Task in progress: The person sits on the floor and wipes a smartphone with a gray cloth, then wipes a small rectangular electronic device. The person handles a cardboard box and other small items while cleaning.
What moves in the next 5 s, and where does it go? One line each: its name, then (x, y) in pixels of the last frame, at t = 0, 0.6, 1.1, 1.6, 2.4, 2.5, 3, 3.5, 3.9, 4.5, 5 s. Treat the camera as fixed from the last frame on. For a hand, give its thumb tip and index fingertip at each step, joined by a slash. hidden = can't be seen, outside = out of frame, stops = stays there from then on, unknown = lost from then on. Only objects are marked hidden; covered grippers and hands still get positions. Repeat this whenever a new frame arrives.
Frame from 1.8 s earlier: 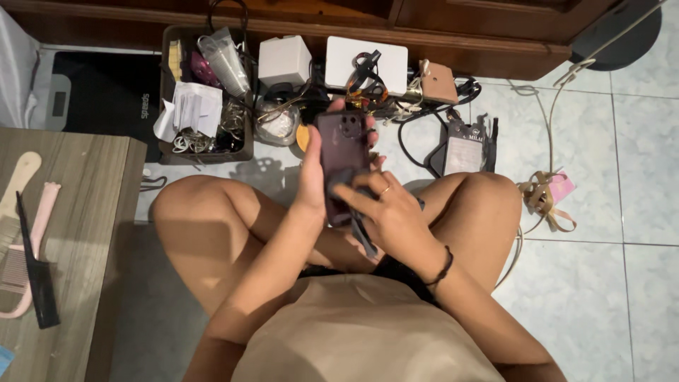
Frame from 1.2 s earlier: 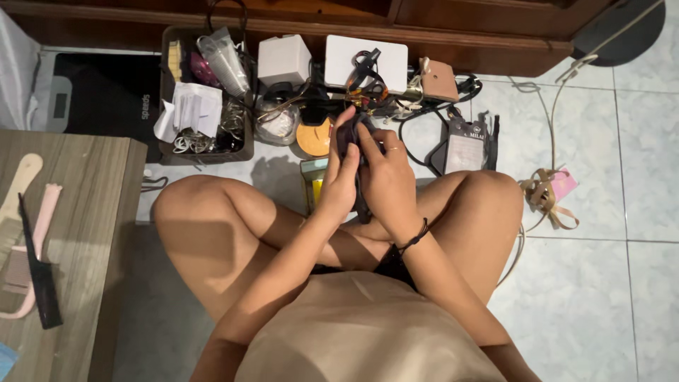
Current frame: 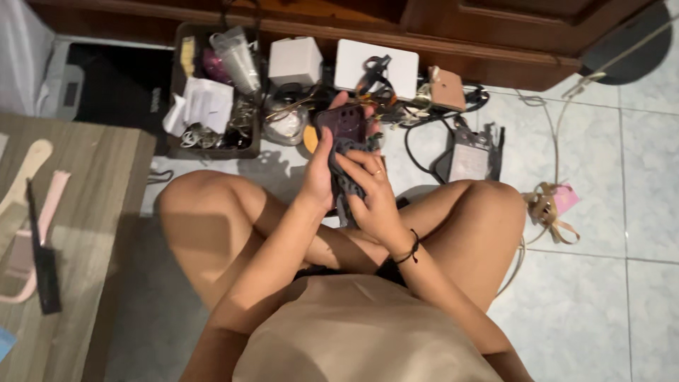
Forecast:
dark purple phone case: (344, 146) (344, 156) (350, 159) (335, 149) (346, 152) (352, 169) (340, 228) (362, 181) (356, 173) (357, 141) (359, 154)
gray cloth: (348, 183) (367, 227) (386, 146) (362, 228) (352, 233) (374, 250) (381, 251) (377, 235) (381, 188) (368, 179) (364, 187)
left hand: (323, 130)/(343, 97) (325, 118)/(345, 93) (336, 119)/(356, 101) (307, 111)/(333, 87) (325, 119)/(350, 98) (334, 119)/(358, 99) (351, 124)/(381, 118) (357, 184)/(384, 149) (337, 143)/(360, 122) (340, 109)/(366, 96) (346, 115)/(379, 107)
right hand: (355, 192)/(339, 158) (371, 210)/(348, 201) (397, 173)/(382, 146) (371, 220)/(348, 203) (346, 213)/(341, 199) (357, 224)/(349, 215) (352, 228)/(353, 200) (377, 183)/(369, 184) (389, 168)/(392, 149) (369, 160)/(365, 137) (369, 158)/(365, 136)

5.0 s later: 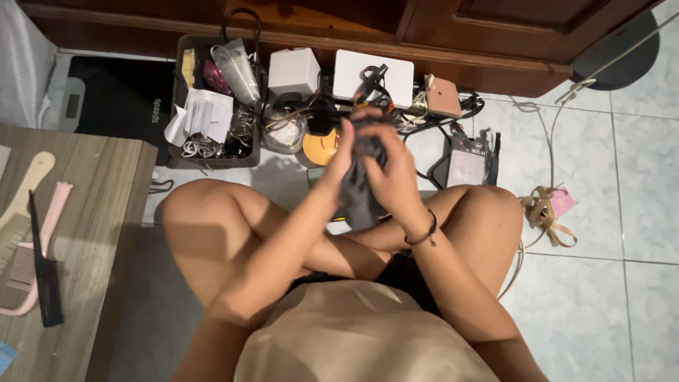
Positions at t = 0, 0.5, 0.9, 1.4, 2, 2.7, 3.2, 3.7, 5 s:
dark purple phone case: (355, 154) (359, 154) (339, 150) (343, 162) (370, 200) (313, 182) (320, 166) (355, 181) (365, 171)
gray cloth: (361, 186) (368, 192) (350, 218) (424, 239) (418, 215) (367, 198) (441, 183) (400, 187) (374, 198)
left hand: (342, 115)/(374, 106) (351, 133)/(362, 114) (313, 116)/(338, 97) (309, 117)/(343, 99) (372, 160)/(412, 165) (276, 135)/(332, 134) (297, 127)/(344, 110) (360, 153)/(389, 139) (366, 131)/(375, 106)
right hand: (365, 157)/(360, 136) (367, 140)/(375, 125) (362, 193)/(359, 172) (424, 187)/(428, 179) (434, 161)/(433, 153) (403, 210)/(389, 187) (518, 170)/(500, 162) (414, 187)/(428, 131) (393, 163)/(385, 130)

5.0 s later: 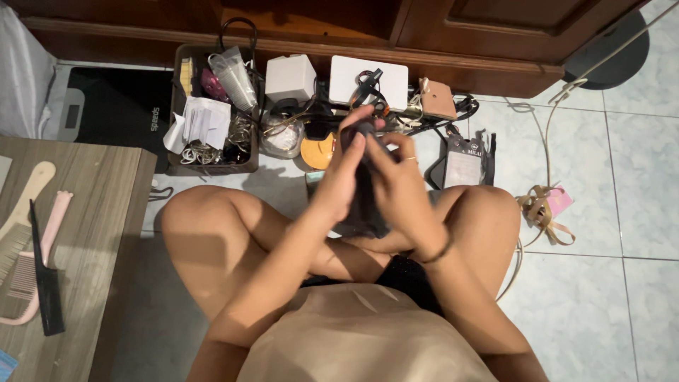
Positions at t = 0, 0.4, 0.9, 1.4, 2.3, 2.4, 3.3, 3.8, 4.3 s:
dark purple phone case: (358, 175) (361, 181) (347, 172) (334, 159) (341, 167) (334, 162) (356, 178) (361, 165) (357, 165)
gray cloth: (367, 202) (373, 207) (378, 187) (378, 195) (356, 214) (375, 204) (372, 199) (377, 223) (382, 199)
left hand: (357, 136)/(366, 111) (356, 149)/(365, 125) (319, 139)/(340, 114) (287, 119)/(321, 89) (299, 129)/(338, 101) (290, 120)/(326, 92) (342, 131)/(357, 114) (334, 131)/(343, 105) (325, 128)/(352, 101)
right hand: (385, 167)/(376, 135) (389, 178)/(371, 146) (390, 197)/(368, 167) (382, 219)/(369, 195) (365, 214)/(340, 188) (368, 234)/(343, 208) (374, 185)/(376, 150) (387, 186)/(378, 176) (392, 179)/(389, 161)

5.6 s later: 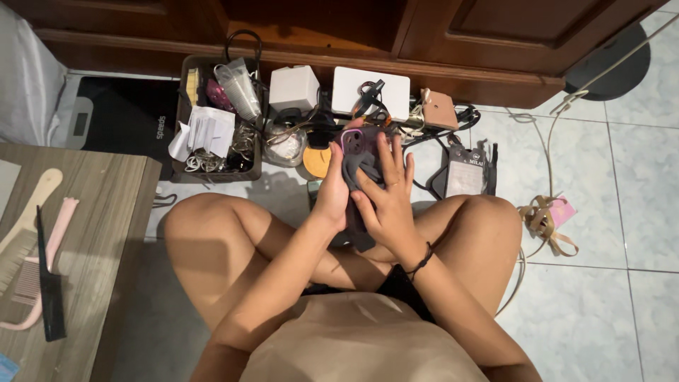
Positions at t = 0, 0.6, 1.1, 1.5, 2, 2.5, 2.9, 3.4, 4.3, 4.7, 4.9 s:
dark purple phone case: (361, 170) (351, 166) (348, 170) (353, 171) (369, 193) (375, 192) (367, 180) (378, 181) (360, 170) (357, 170) (350, 171)
gray cloth: (361, 196) (359, 206) (367, 237) (387, 209) (398, 212) (375, 253) (377, 247) (363, 254) (359, 219) (367, 226) (388, 217)
left hand: (329, 142)/(360, 123) (322, 139)/(344, 113) (305, 134)/(329, 106) (320, 135)/(345, 111) (353, 148)/(377, 135) (358, 142)/(378, 129) (347, 134)/(364, 121) (363, 138)/(382, 121) (330, 132)/(358, 117) (322, 129)/(351, 112) (316, 126)/(346, 110)
right hand: (355, 194)/(353, 173) (360, 194)/(356, 166) (378, 214)/(369, 191) (408, 192)/(381, 179) (399, 192)/(378, 180) (395, 234)/(376, 216) (397, 221)/(374, 214) (388, 223)/(360, 219) (378, 228)/(357, 206) (395, 240)/(368, 224) (412, 223)/(391, 203)

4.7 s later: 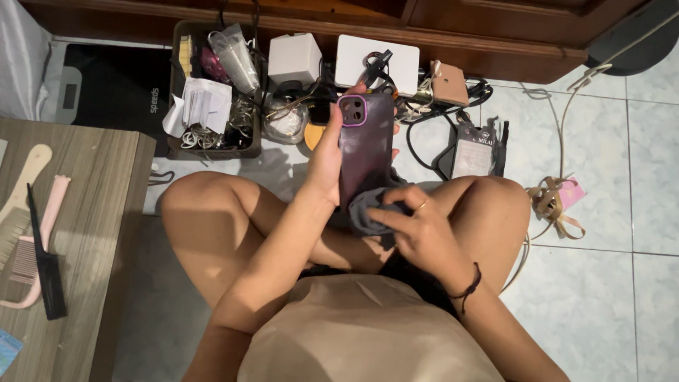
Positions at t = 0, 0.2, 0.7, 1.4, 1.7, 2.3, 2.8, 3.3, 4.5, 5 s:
dark purple phone case: (365, 151) (358, 151) (361, 142) (364, 142) (347, 132) (347, 138) (370, 165) (370, 173) (363, 160) (373, 174)
gray cloth: (373, 210) (395, 201) (371, 199) (361, 168) (357, 185) (387, 197) (375, 230) (376, 237) (387, 217) (400, 187)
left hand: (330, 106)/(361, 88) (323, 102)/(356, 86) (319, 104)/(350, 84) (333, 118)/(358, 95) (305, 105)/(331, 79) (297, 109)/(316, 82) (334, 117)/(367, 101) (346, 124)/(387, 106) (328, 118)/(366, 103) (347, 133)/(385, 120)
right hand: (402, 225)/(375, 207) (420, 208)/(399, 187) (360, 230)/(354, 195) (351, 199)/(363, 132) (350, 210)/(351, 171) (369, 200)/(393, 184) (407, 175)/(377, 165) (404, 188)/(376, 173) (390, 204)/(394, 176) (396, 158)/(395, 148)

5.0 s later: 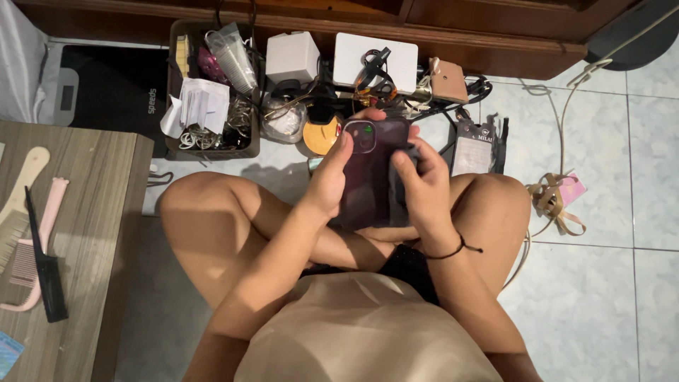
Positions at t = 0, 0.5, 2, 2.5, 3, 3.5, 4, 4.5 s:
dark purple phone case: (371, 173) (374, 182) (381, 178) (372, 172) (365, 161) (346, 148) (355, 150) (375, 184)
gray cloth: (399, 186) (406, 171) (416, 161) (380, 191) (375, 175) (383, 187) (373, 184) (381, 140)
left hand: (345, 132)/(383, 118) (353, 142)/(394, 128) (354, 137)/(385, 126) (339, 125)/(378, 117) (345, 137)/(372, 116) (306, 110)/(331, 99) (315, 114)/(346, 108) (371, 148)/(372, 116)
right hand: (394, 156)/(394, 146) (396, 138)/(395, 136) (407, 149)/(414, 136) (376, 177)/(379, 147) (369, 161)/(379, 128) (366, 211)/(364, 189) (381, 201)/(383, 178) (401, 119)/(407, 76)

